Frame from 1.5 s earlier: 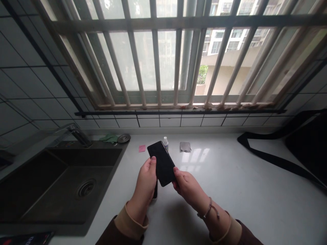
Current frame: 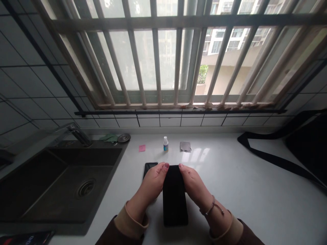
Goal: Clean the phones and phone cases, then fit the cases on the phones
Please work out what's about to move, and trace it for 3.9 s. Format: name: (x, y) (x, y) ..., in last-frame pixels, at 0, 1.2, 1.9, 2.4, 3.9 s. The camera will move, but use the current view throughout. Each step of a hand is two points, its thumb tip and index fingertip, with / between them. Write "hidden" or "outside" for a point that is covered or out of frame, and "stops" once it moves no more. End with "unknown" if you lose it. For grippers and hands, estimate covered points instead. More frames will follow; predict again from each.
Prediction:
black smartphone: (174, 189) (178, 181) stops
small gray cleaning cloth: (185, 146) (185, 146) (185, 146) (180, 146) (178, 150)
left hand: (170, 164)/(168, 176) (157, 172)/(151, 167) (157, 172)/(152, 167) (158, 172)/(152, 167) (133, 160)/(133, 167)
right hand: (178, 164)/(177, 178) (183, 166)/(182, 169) (174, 158)/(179, 155) (172, 153)/(177, 153) (194, 163)/(195, 169)

